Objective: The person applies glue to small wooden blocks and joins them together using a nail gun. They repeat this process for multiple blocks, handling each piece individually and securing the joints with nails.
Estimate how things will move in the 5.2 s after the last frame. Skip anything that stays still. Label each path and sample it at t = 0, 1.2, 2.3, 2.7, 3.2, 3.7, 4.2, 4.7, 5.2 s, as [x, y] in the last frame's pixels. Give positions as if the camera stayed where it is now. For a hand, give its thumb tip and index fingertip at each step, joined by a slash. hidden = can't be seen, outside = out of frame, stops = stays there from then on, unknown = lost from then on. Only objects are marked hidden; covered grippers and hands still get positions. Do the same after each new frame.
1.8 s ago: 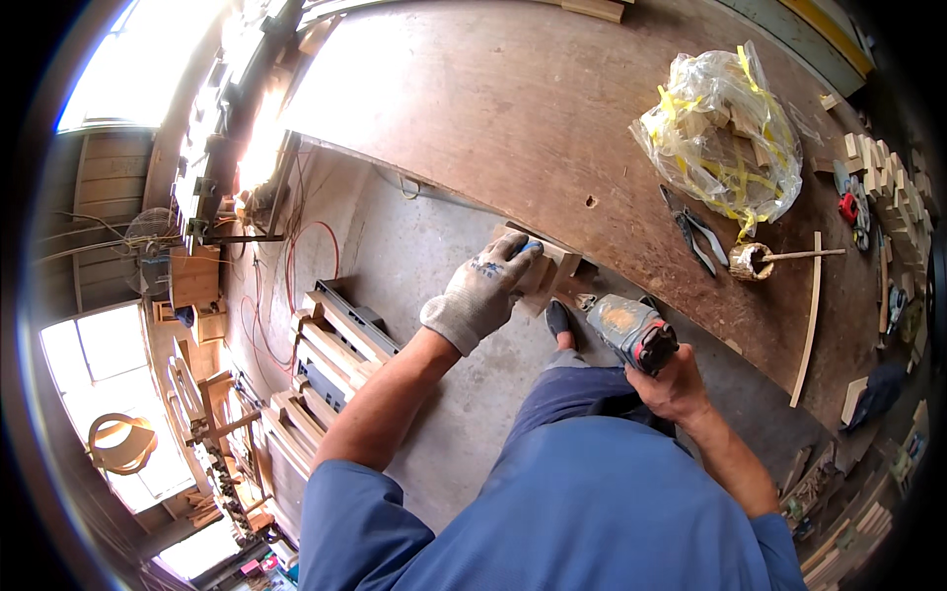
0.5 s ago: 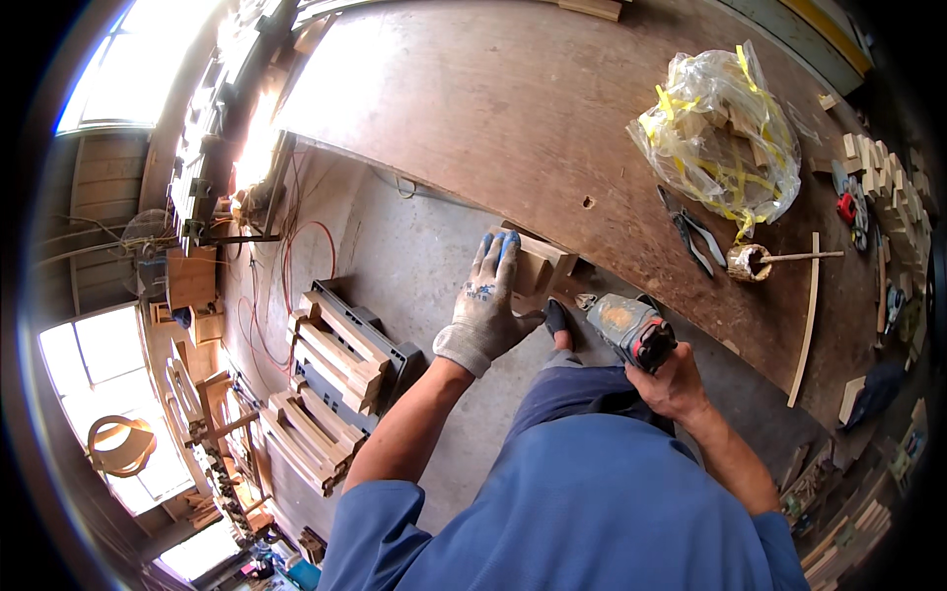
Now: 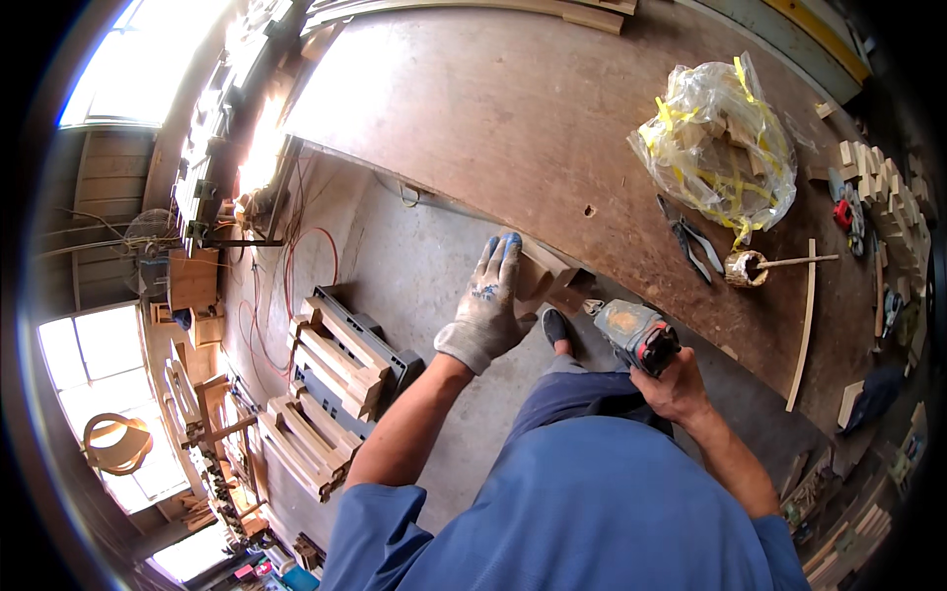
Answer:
grey and red nail gun: [635, 334] [642, 339] [626, 337] [596, 321] [575, 310] [577, 309] [576, 308] [585, 318] [579, 332]
left hand: [529, 313]/[516, 239] [540, 310]/[477, 255] [502, 308]/[517, 242] [513, 281]/[502, 239] [513, 283]/[504, 242] unknown
right hand: [637, 370]/[638, 360] [646, 372]/[638, 353] [629, 373]/[631, 358] [606, 356]/[607, 342] [592, 349]/[596, 335] [594, 349]/[600, 329] [594, 349]/[596, 325] [599, 358]/[601, 339] [598, 379]/[596, 338]

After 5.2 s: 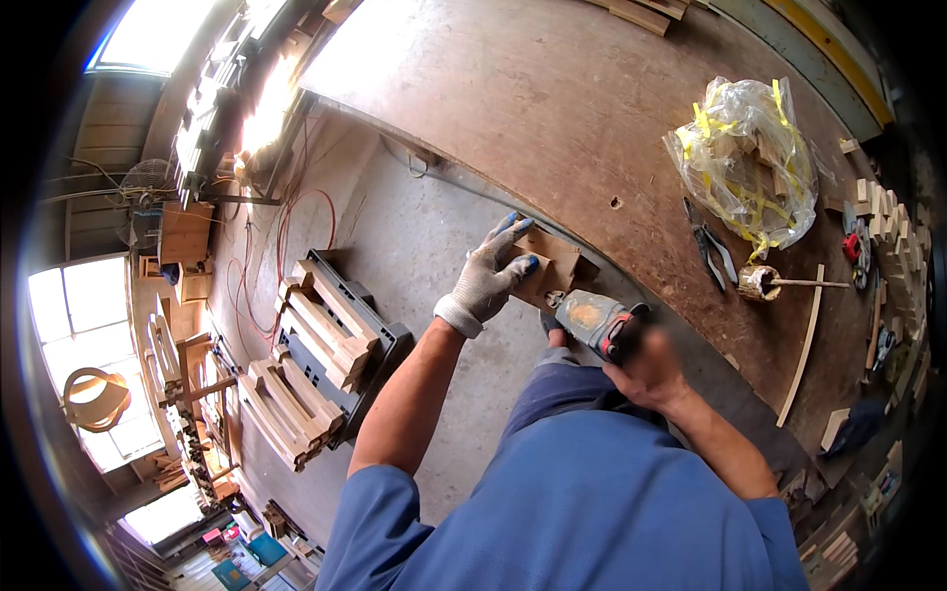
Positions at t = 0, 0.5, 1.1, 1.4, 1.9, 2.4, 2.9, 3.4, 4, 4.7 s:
grey and red nail gun: [598, 322] [597, 322] [632, 333] [750, 367] [825, 416] [825, 382] stops
long wooden leg with block ends: [547, 266] [548, 266] [546, 268] [550, 271] [555, 261] [542, 267] [511, 260] [483, 259] [491, 258] [549, 309]
left hand: [529, 263]/[527, 222] [529, 263]/[527, 221] [527, 262]/[523, 224] [509, 260]/[506, 226] [536, 281]/[493, 235] [536, 293]/[490, 244] [517, 285]/[463, 246] [511, 316]/[467, 284] [562, 297]/[534, 295] [487, 291]/[518, 286]
right hand: [606, 372]/[609, 331] [606, 367]/[605, 326] [632, 379]/[639, 358] [732, 397]/[745, 372] [817, 399]/[830, 391] [785, 337]/[792, 321] [524, 310]/[544, 222] [491, 284]/[506, 190] [449, 280]/[475, 163] [623, 369]/[644, 244]

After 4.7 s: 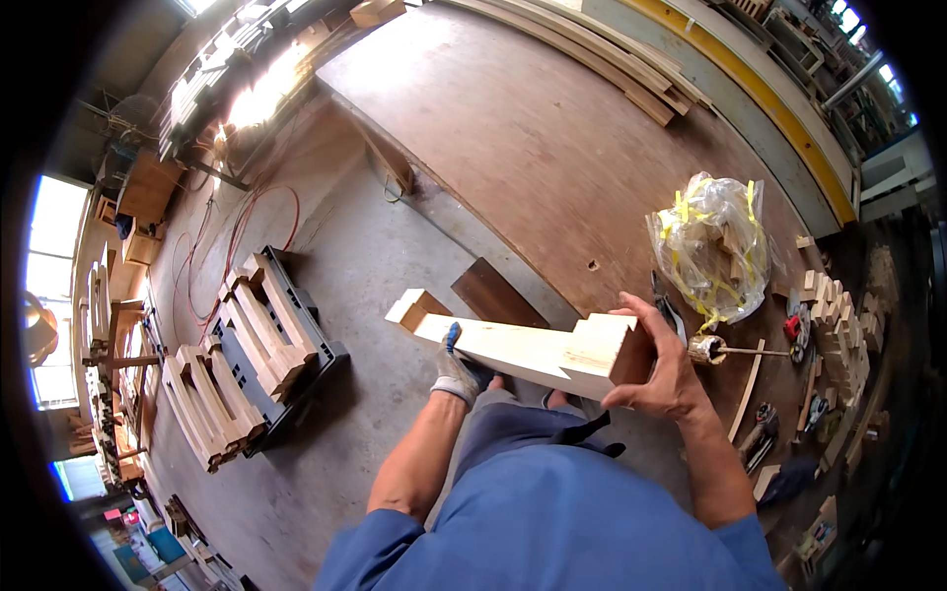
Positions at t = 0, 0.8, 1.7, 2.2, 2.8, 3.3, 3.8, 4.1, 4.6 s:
long wooden leg with block ends: [521, 349] [532, 318] [543, 313] [529, 302] [521, 303] [508, 302] [510, 298] [521, 298] [533, 292]
thin wooden strip: [747, 390] [747, 390] [747, 390] [747, 390] [747, 390] [747, 399] [708, 464] [661, 458] [617, 358]
left hand: [455, 324]/[481, 325] [526, 320]/[539, 329] [525, 304]/[510, 287] [501, 284]/[498, 276] [473, 286]/[477, 276] [457, 282]/[460, 274] [474, 284]/[474, 271] [495, 285]/[488, 269] [501, 276]/[497, 273]
right hand: [605, 401]/[628, 301] [546, 339]/[540, 283] [567, 337]/[560, 264] [581, 345]/[581, 309] [638, 399]/[644, 390] [722, 391]/[739, 385] [687, 435]/[698, 426] [625, 419]/[637, 387] [592, 301]/[581, 273]

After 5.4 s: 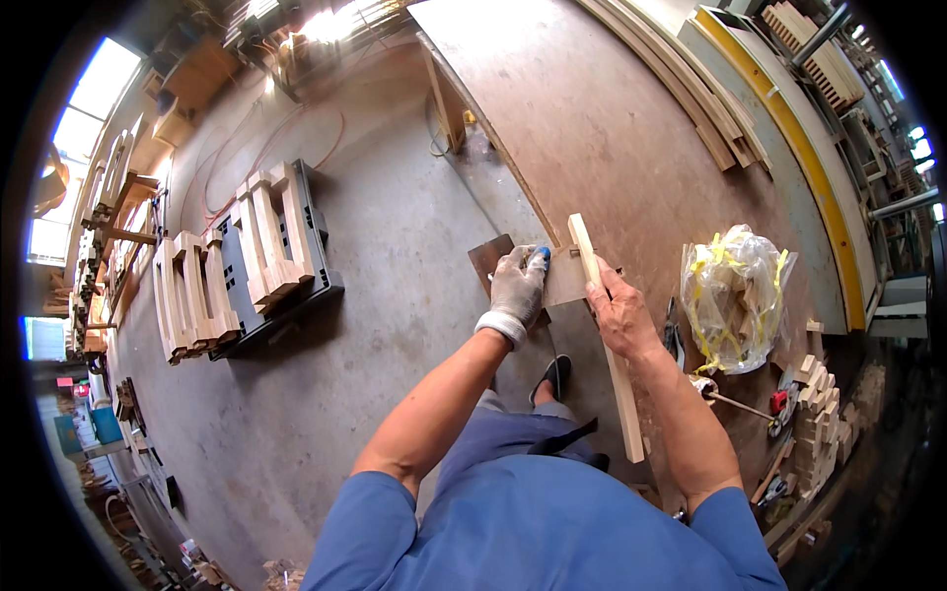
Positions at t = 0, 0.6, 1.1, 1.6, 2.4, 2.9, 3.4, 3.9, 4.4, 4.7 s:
long wooden leg with block ends: [561, 278] [553, 275] [550, 273] [564, 273] [565, 277] [553, 270] [556, 287] [553, 300] [549, 283] [541, 289]
thin wooden strip: [610, 337] [632, 395] [635, 372] [630, 333] [628, 340] [668, 479] [692, 482] [715, 442] [737, 443] [737, 443]
left hand: [538, 251]/[533, 249] [527, 251]/[525, 249] [543, 279]/[513, 273] [547, 256]/[522, 238] [547, 260]/[527, 252] [541, 250]/[504, 232] [556, 294]/[558, 229] [546, 315]/[587, 245] [560, 326]/[526, 253] [534, 362]/[505, 323]
right hand: [593, 285]/[595, 255] [611, 364]/[609, 334] [607, 321]/[605, 290] [600, 280]/[594, 254] [600, 294]/[596, 268] [646, 459]/[650, 436] [696, 459]/[702, 458] [713, 427]/[721, 419] [653, 411]/[661, 399] [629, 337]/[635, 313]

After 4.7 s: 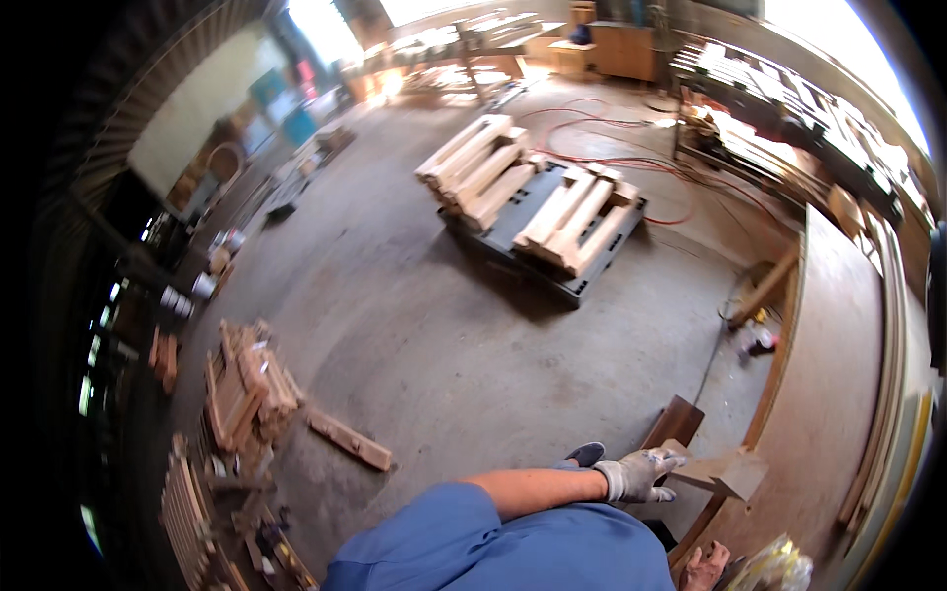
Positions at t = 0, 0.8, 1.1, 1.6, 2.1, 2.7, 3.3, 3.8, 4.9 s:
small wooden block: hidden hidden hidden hidden hidden outside [686, 580] [688, 568] [682, 590]
left hand: [667, 497]/[681, 459] [646, 527]/[657, 503] [642, 538]/[660, 523] [639, 541]/[654, 529] [617, 546]/[630, 530] [636, 544]/[652, 529] [669, 586]/[713, 571] [696, 566]/[687, 568] [698, 577]/[682, 589]
right hand: [696, 550]/[716, 541] [672, 539]/[705, 525] [684, 547]/[705, 542] outside [755, 584]/[765, 588] outside outside outside outside

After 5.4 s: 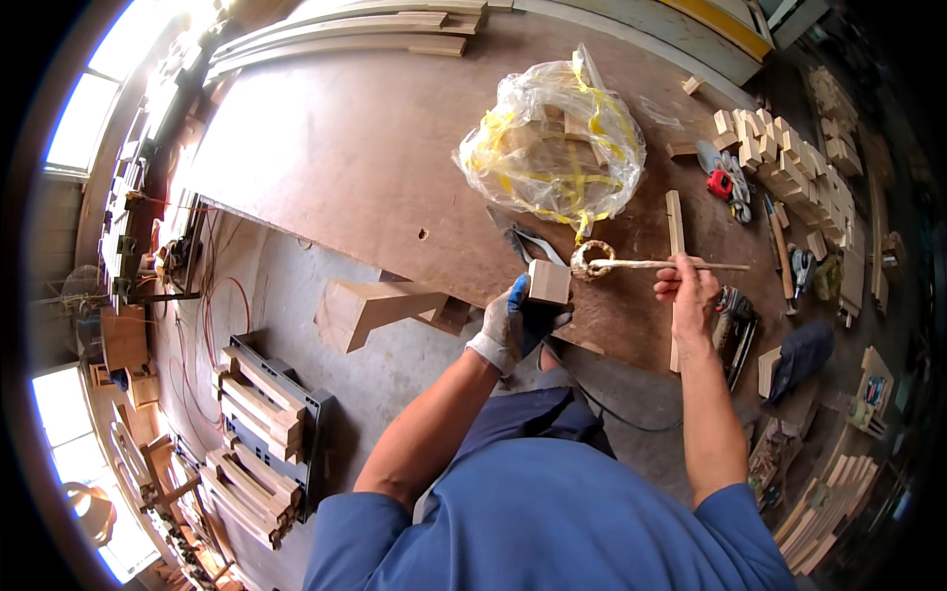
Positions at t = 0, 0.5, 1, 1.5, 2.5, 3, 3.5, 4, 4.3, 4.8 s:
wooden glue spreading stick: [667, 264] [645, 285] [641, 280] [647, 290] [621, 338] [618, 341] [594, 358] [583, 362] [579, 362] [569, 363]
right hand: [683, 253]/[671, 259] [663, 272]/[647, 278] [656, 271]/[641, 273] [657, 280]/[647, 281] [626, 329]/[617, 321] [623, 332]/[613, 323] [607, 355]/[594, 342] [597, 371]/[577, 359] [589, 373]/[581, 357] [581, 375]/[574, 363]

